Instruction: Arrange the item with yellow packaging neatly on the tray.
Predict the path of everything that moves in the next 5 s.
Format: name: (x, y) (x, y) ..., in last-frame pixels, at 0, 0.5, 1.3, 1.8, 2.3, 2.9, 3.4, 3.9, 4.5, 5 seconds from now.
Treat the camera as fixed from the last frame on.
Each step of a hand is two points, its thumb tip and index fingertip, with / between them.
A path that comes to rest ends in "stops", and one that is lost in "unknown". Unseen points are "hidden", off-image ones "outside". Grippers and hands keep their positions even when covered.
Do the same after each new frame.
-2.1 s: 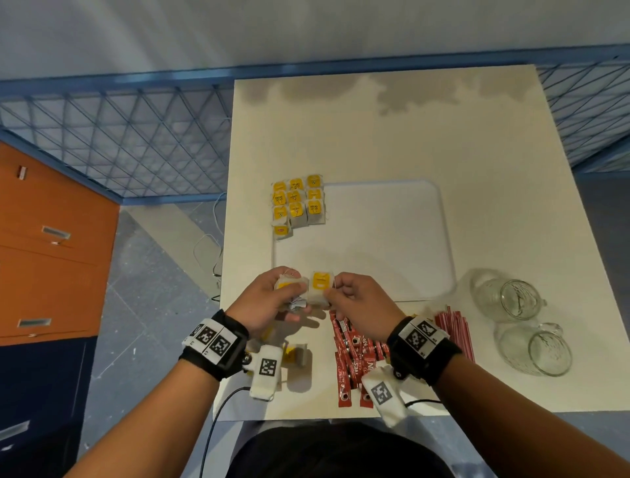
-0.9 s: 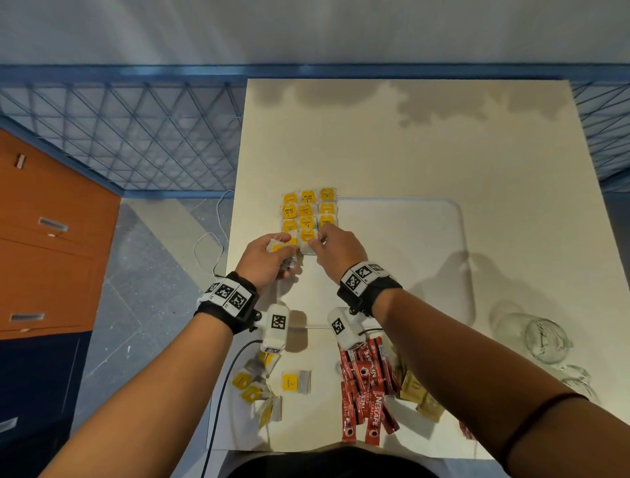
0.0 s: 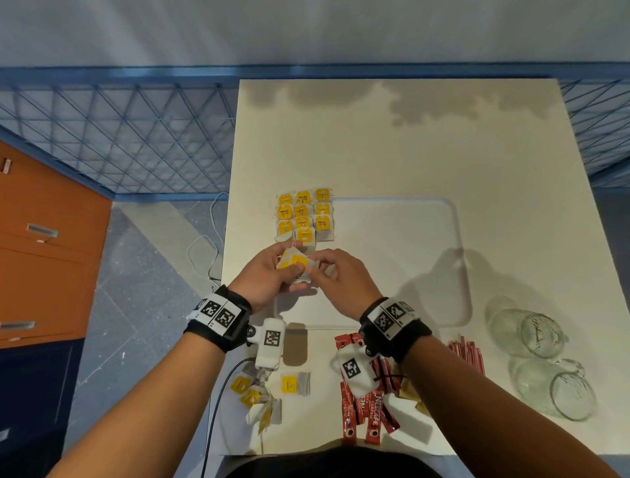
yellow-tagged tea bag: (300, 263) (315, 264) (324, 237) stops
yellow-tagged tea bag: hidden hidden hidden (298, 278) (303, 293) (317, 278) (302, 272) (286, 253) stops
yellow-tagged tea bag: hidden hidden hidden hidden hidden hidden hidden hidden (271, 263) (300, 269)
left hand: (302, 268)/(306, 249) (303, 260)/(301, 250) (293, 259)/(298, 259) (293, 260)/(311, 266) (303, 261)/(322, 287) (309, 282)/(314, 276) (291, 271)/(293, 275) (259, 279)/(270, 265) (273, 274)/(289, 271) (302, 282)/(309, 281)
right hand: (310, 266)/(307, 258) (323, 264)/(323, 266) (327, 236)/(334, 240) (307, 268)/(302, 255) (309, 296)/(305, 287) (321, 277)/(319, 279) (309, 270)/(309, 277) (286, 251)/(291, 255) (289, 252)/(296, 256) (307, 271)/(308, 268)

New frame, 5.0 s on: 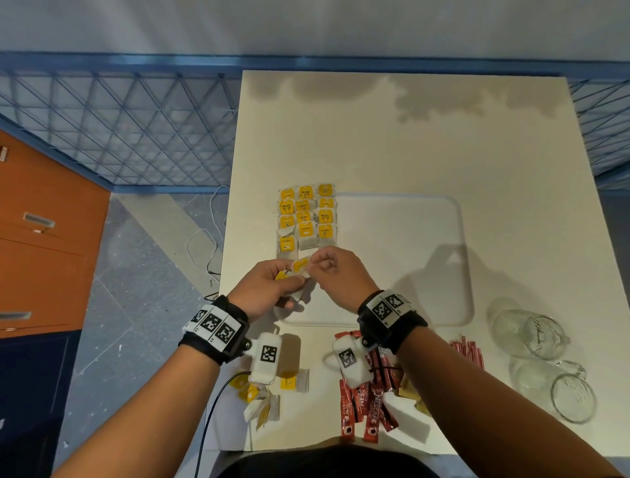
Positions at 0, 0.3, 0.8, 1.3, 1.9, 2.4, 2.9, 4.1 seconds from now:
yellow-tagged tea bag: (301, 265) (306, 267) (310, 255) (304, 247) stops
yellow-tagged tea bag: hidden hidden hidden hidden (298, 275) (308, 271) (314, 273) (320, 272)
left hand: (304, 278)/(310, 278) (301, 268)/(306, 277) (287, 260)/(297, 269) (277, 279)/(291, 261) (298, 279)/(303, 260) (306, 275)/(311, 258) (308, 266)/(320, 271) (314, 274)/(313, 268)
right hand: (309, 267)/(309, 264) (319, 272)/(315, 266) (317, 257)/(325, 267) (310, 244)/(319, 251) (298, 285)/(301, 271) (313, 282)/(311, 282) (319, 275)/(329, 267) (324, 271)/(321, 273)

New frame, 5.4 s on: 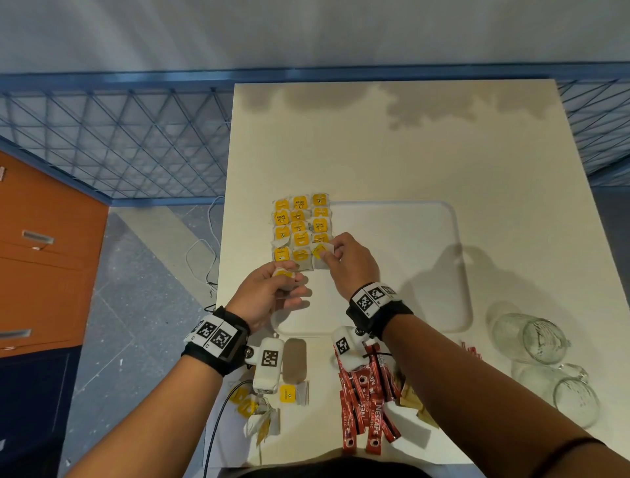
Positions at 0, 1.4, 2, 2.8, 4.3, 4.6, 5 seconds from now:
yellow-tagged tea bag: (293, 393) (293, 393) (293, 393) (293, 393) (352, 369) (346, 335) (333, 283)
yellow-tagged tea bag: hidden hidden hidden hidden (294, 359) (296, 323) (294, 293)
left hand: (292, 284)/(297, 271) (279, 282)/(277, 284) (276, 272)/(269, 277) (269, 373)/(256, 344) (298, 375)/(295, 367) (306, 332)/(303, 327) (299, 300)/(300, 299)
right hand: (323, 248)/(331, 245) (294, 275)/(298, 274) (303, 276)/(299, 269) (299, 376)/(294, 358) (343, 367)/(353, 360) (347, 335)/(340, 331) (339, 284)/(336, 266)

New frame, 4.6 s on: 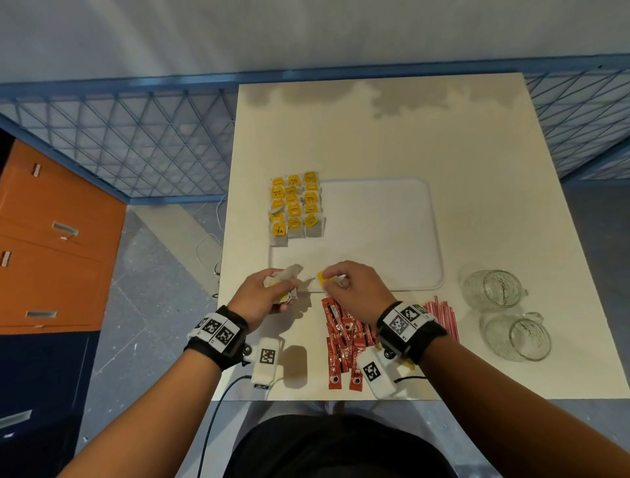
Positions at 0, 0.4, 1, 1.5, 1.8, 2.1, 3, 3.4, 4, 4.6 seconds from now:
yellow-tagged tea bag: (328, 279) (319, 243) (313, 233) (310, 229) stops
yellow-tagged tea bag: (286, 273) (285, 248) (280, 242) (286, 246) (293, 254) (303, 252) (291, 236) (292, 232) stops
yellow-tagged tea bag: hidden hidden hidden hidden hidden hidden hidden (270, 259) (282, 262) (299, 259)
left hand: (295, 281)/(294, 280) (290, 255)/(291, 256) (283, 247)/(285, 252) (286, 250)/(293, 248) (291, 252)/(295, 244) (292, 259)/(297, 247) (282, 243)/(286, 247) (267, 237)/(277, 246) (283, 260)/(282, 247) (291, 250)/(291, 250)
right hand: (329, 281)/(324, 279) (325, 245)/(323, 230) (316, 235)/(317, 229) (309, 222)/(317, 232) (297, 250)/(296, 253) (307, 250)/(301, 245) (294, 241)/(303, 248) (294, 234)/(303, 241) (288, 251)/(287, 246) (306, 258)/(307, 262)

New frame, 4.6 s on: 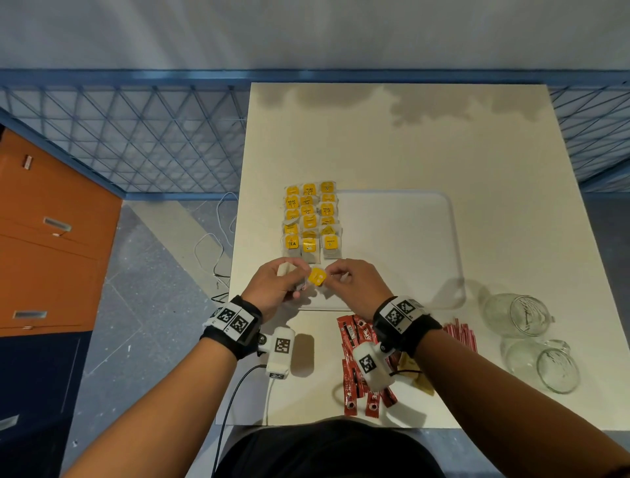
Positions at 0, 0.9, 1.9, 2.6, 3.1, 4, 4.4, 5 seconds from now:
yellow-tagged tea bag: (317, 277) (330, 260) hidden hidden hidden (330, 257) stops
yellow-tagged tea bag: hidden (296, 270) (307, 265) (306, 265) (289, 258) stops
yellow-tagged tea bag: hidden hidden hidden hidden (260, 287) (288, 294) (302, 277) (315, 266)
yellow-tagged tea bag: hidden hidden hidden hidden hidden hidden (291, 290) (287, 276)
left hand: (308, 267)/(308, 267) (300, 272)/(310, 261) (302, 273)/(313, 265) (295, 273)/(299, 279) (258, 265)/(280, 272) (275, 246)/(313, 275) (294, 259)/(313, 272) (289, 293)/(299, 269)
right hand: (324, 276)/(324, 280) (332, 264)/(338, 262) (315, 263)/(313, 267) (311, 266)/(314, 271) (295, 257)/(302, 262) (286, 298)/(290, 290) (303, 277)/(312, 281) (314, 262)/(320, 267)

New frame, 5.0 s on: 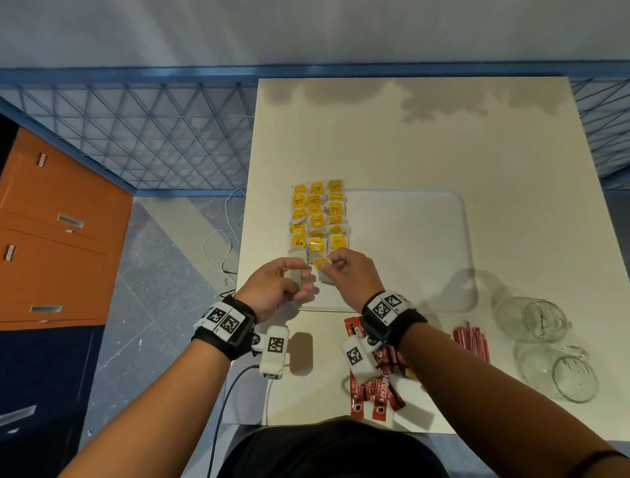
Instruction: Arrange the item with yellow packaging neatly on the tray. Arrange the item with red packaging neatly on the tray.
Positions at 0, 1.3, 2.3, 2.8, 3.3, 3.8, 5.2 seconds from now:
yellow-tagged tea bag: (293, 277) (316, 281) (297, 274) (298, 271) (299, 270) (316, 295) (304, 290)
left hand: (295, 294)/(306, 269) (316, 293)/(323, 270) (292, 277)/(288, 282) (290, 276)/(288, 279) (299, 274)/(291, 276) (346, 321)/(342, 302) (294, 287)/(297, 284)
right hand: (321, 263)/(327, 268) (319, 280)/(328, 271) (308, 276)/(306, 285) (318, 282)/(313, 286) (363, 287)/(360, 287) (409, 336)/(407, 332) (332, 300)/(329, 287)

